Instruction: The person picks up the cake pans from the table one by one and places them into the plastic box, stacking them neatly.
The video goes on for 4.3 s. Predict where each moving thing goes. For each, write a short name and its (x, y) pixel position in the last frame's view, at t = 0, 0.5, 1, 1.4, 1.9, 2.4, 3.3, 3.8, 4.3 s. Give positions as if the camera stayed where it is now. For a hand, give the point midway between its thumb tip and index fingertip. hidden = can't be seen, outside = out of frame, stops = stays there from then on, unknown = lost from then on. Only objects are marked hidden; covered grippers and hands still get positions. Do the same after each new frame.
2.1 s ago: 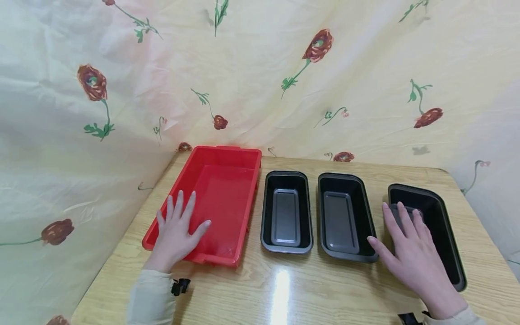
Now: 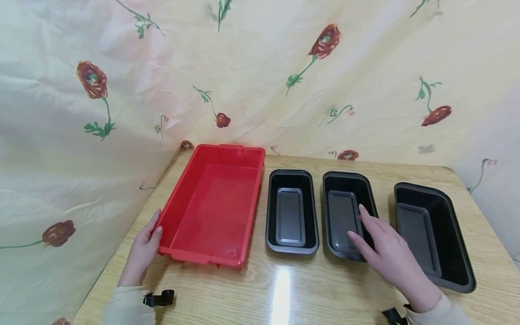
right hand: (362, 219) (347, 222) (333, 226) (328, 229) (323, 230) (321, 230) (323, 228) (322, 225) (322, 222)

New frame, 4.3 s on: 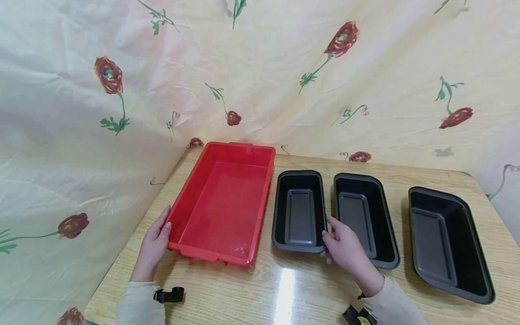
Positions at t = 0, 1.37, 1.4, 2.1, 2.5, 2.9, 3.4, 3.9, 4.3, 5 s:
small black loaf pan: (300, 211) (309, 197) (309, 197) (298, 190) (288, 190) (278, 190) (267, 191) (256, 193) (247, 193) (237, 195)
right hand: (333, 223) (346, 212) (346, 211) (334, 204) (322, 203) (312, 203) (301, 202) (290, 203) (280, 203) (267, 203)

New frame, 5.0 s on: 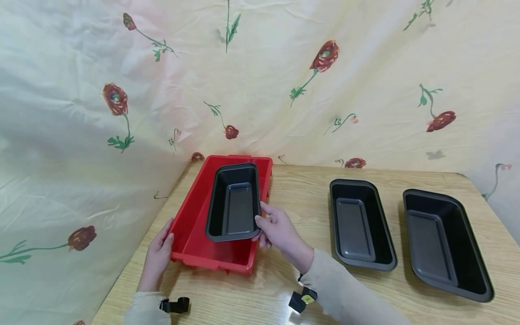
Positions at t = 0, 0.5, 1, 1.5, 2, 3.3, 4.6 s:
right hand: (263, 209) (257, 209) (254, 211) (252, 213) (251, 213) (252, 217) (248, 225)

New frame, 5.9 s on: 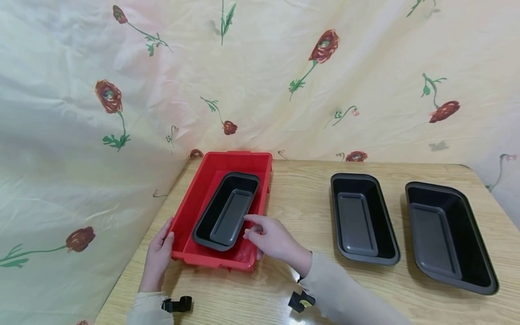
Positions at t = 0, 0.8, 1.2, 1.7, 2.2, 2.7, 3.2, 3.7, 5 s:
right hand: (252, 226) (281, 221) (298, 219) (316, 217) (336, 215) (352, 216) (367, 217) (386, 219) (417, 233)

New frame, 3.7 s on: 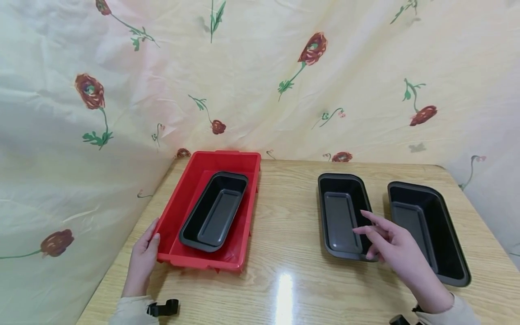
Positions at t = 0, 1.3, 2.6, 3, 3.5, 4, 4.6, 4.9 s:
right hand: (371, 217) (399, 230) (387, 237) (385, 237) (385, 238) (386, 239) (384, 243) (382, 244)

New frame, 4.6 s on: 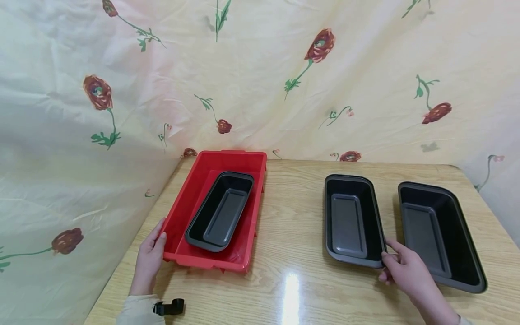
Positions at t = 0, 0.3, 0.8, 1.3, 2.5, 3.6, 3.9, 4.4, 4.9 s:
medium black loaf pan: (354, 220) (354, 220) (353, 219) (351, 219) (349, 217) (343, 211) (342, 210) (338, 207) (331, 207)
right hand: (394, 246) (392, 246) (391, 244) (391, 243) (388, 240) (383, 235) (382, 234) (378, 230) (369, 228)

